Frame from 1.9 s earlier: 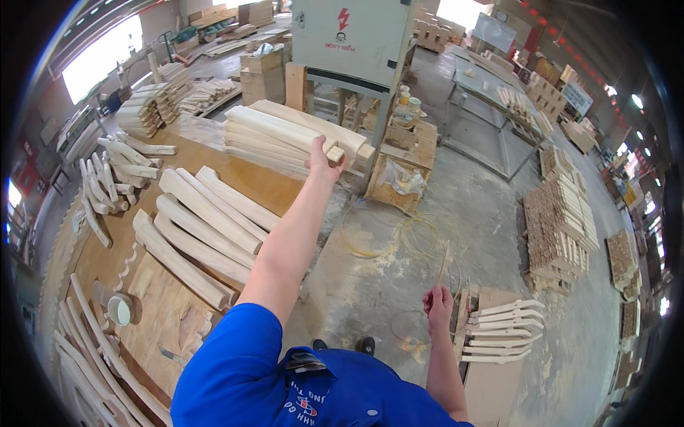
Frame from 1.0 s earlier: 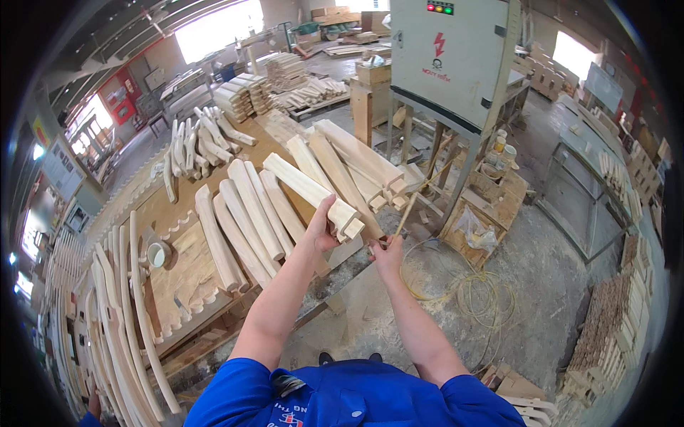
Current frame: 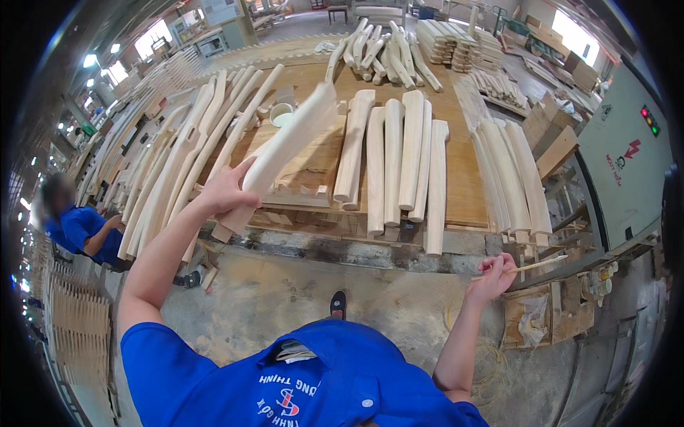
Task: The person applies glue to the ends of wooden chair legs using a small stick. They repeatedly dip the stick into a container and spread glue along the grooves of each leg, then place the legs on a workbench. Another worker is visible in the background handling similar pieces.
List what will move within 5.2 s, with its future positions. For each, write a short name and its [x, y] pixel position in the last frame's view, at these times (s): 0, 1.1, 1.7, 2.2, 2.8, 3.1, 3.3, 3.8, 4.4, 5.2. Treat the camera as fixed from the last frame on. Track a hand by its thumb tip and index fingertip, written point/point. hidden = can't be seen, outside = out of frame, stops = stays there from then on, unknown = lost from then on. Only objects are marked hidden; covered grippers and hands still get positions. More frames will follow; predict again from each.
bundle of three wooden chair legs: [278, 155] [267, 75] [261, 92] [149, 181] [127, 233] [131, 218] [126, 218] [120, 216] [131, 215] [130, 225]
thin wooden glue stick: [526, 267] [532, 323] hidden hidden [303, 119] [303, 119] [305, 118] [302, 119] stops
left hand: [255, 206]/[255, 156] [290, 86]/[242, 46] [279, 107]/[234, 87] [116, 188]/[129, 173] [95, 250]/[104, 243] [99, 228]/[109, 227] [103, 216]/[103, 225] [90, 221]/[95, 216] [100, 223]/[110, 221] [101, 230]/[110, 229]
right hand: [500, 257]/[503, 264] [509, 309]/[507, 315] [419, 201]/[413, 207] [310, 108]/[314, 108] [320, 120]/[321, 119] [318, 125]/[321, 125] [318, 120]/[322, 122] [317, 121]/[318, 121] [319, 119]/[321, 120] [314, 126]/[317, 128]

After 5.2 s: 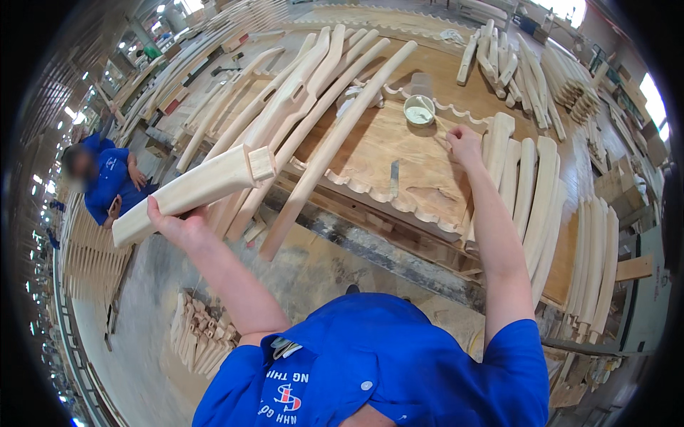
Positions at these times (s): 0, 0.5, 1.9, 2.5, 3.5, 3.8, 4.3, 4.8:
bundle of three wooden chair legs: [192, 190] [196, 186] [181, 188] [186, 185] [183, 199] [180, 231] stops
thin wooden glue stick: [434, 120] [342, 135] [311, 163] [314, 180] [322, 190] [335, 208] [323, 220] [326, 228]
left hand: [150, 194]/[162, 188] [156, 186]/[159, 199] [135, 196]/[148, 184] [136, 190]/[152, 178] [134, 227]/[138, 184] [151, 272]/[131, 189] [129, 212]/[130, 200] [137, 265]/[127, 195]
right hand: [449, 133]/[451, 135] [384, 125]/[394, 138] [351, 154]/[368, 154] [345, 173]/[360, 170] [359, 178]/[372, 177] [385, 206]/[394, 213] [363, 226]/[376, 228] [369, 233]/[377, 234]

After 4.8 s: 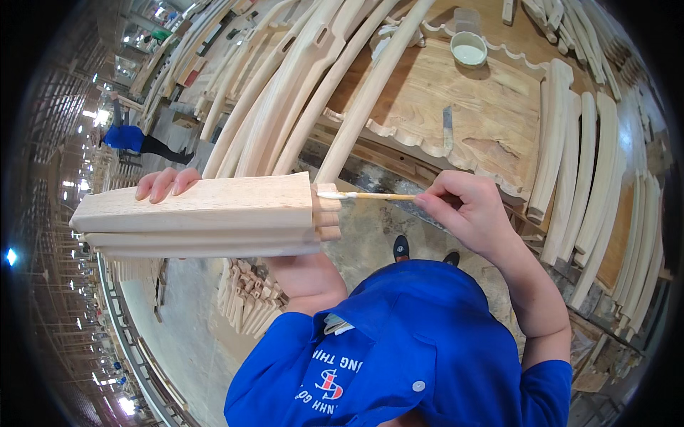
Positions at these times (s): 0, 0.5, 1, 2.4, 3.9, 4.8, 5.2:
bundle of three wooden chair legs: [203, 216] [205, 208] [205, 212] [203, 204] [214, 246] [113, 84] [166, 94]
thin wooden glue stick: [370, 195] [376, 208] [376, 203] [380, 217] [415, 231] [474, 47] [482, 61]
left hand: [159, 265]/[134, 195] [136, 227]/[133, 194] [135, 226]/[129, 196] [135, 216]/[125, 189] [158, 289]/[130, 231] [158, 123]/[114, 108] [159, 132]/[148, 107]
right hand: [423, 201]/[432, 201] [422, 210]/[430, 212] [414, 216]/[429, 214] [426, 235]/[437, 232] [462, 235]/[474, 231] [505, 59]/[507, 60] [508, 61]/[510, 62]

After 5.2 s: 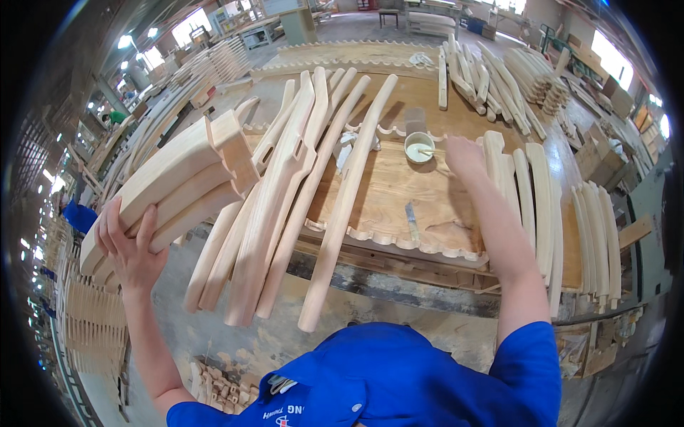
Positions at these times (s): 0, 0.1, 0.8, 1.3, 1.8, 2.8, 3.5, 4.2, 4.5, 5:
bundle of three wooden chair legs: [166, 192] [167, 198] [182, 211] [189, 221] [203, 223] [207, 233] [209, 235] [214, 247] [237, 263] [237, 265]
thin wooden glue stick: [431, 155] [438, 150] [440, 153] [443, 142] [363, 153] [370, 163] [377, 192] [363, 220] [367, 193] [363, 209]
left hand: [152, 232]/[151, 204] [153, 241]/[151, 213] [171, 258]/[183, 226] [184, 249]/[208, 221] [186, 253]/[212, 233] [186, 276]/[204, 253] [192, 281]/[204, 249] [196, 298]/[208, 252] [229, 315]/[227, 262] [225, 309]/[237, 268]
right hand: [452, 149]/[453, 150] [456, 155]/[457, 155] [456, 161]/[458, 162] [462, 145]/[464, 145] [411, 140]/[418, 145] [406, 156]/[414, 156] [415, 179]/[424, 177] [399, 195]/[411, 189] [408, 182]/[415, 183] [393, 195]/[406, 192]

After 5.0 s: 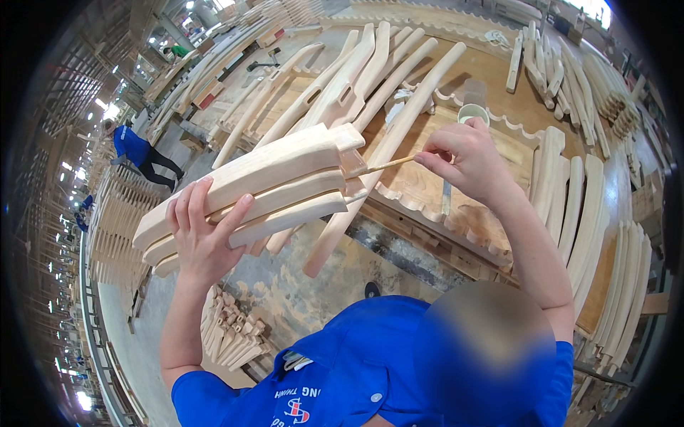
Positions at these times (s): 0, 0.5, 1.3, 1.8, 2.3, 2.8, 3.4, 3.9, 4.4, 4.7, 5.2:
bundle of three wooden chair legs: [251, 194] [249, 211] [279, 272] [294, 277] [306, 289] [321, 304] [325, 333] [283, 371] [251, 397] [247, 404] [246, 402]
thin wooden glue stick: [389, 164] [402, 174] [487, 126] [492, 137] [495, 129] [445, 153] [382, 242] [313, 304] [262, 349] [238, 361] [247, 364]
left hand: [232, 234]/[246, 196] [247, 254]/[251, 199] [249, 296]/[273, 281] [265, 298]/[291, 283] [280, 303]/[303, 298] [307, 316]/[325, 309] [313, 356]/[332, 325] [274, 394]/[295, 360] [239, 418]/[259, 392] [229, 425]/[252, 403] [226, 421]/[248, 401]
right hand: [423, 157]/[439, 158] [448, 165]/[457, 165] [509, 131]/[510, 133] [502, 149]/[504, 150] [511, 139]/[513, 137] [476, 149]/[482, 158] [405, 227]/[421, 212] [328, 291]/[336, 278] [268, 338]/[271, 328] [246, 352]/[249, 344] [255, 354]/[257, 346]

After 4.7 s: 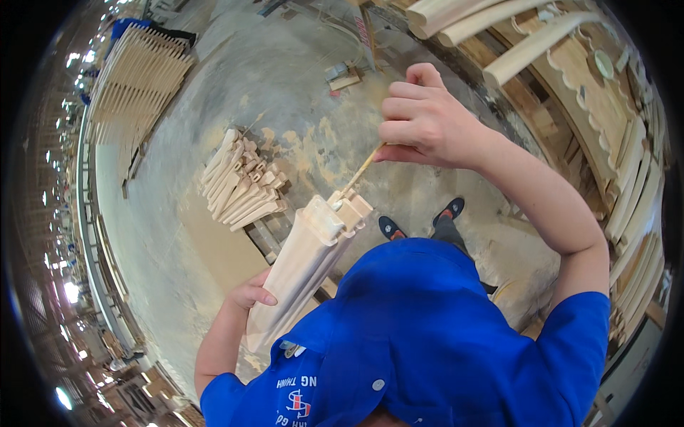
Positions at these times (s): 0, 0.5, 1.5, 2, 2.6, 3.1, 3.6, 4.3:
bundle of three wooden chair legs: [302, 267] [292, 264] [275, 262] [245, 171] [228, 11] outside outside outside
thin wooden glue stick: [361, 171] [382, 177] [335, 172] [299, 88] [398, 59] [412, 115] [377, 156] [369, 257]
left hand: [269, 304]/[301, 266] [258, 297]/[288, 264] [239, 283]/[272, 260] [217, 185]/[242, 174] [224, 2]/outside outside outside outside
right hand: [382, 157]/[405, 138] [404, 160]/[428, 141] [357, 150]/[368, 134] [314, 93]/[321, 96] [401, 73]/[399, 78] [400, 123]/[395, 125] [357, 158]/[352, 159] [356, 249]/[351, 247]

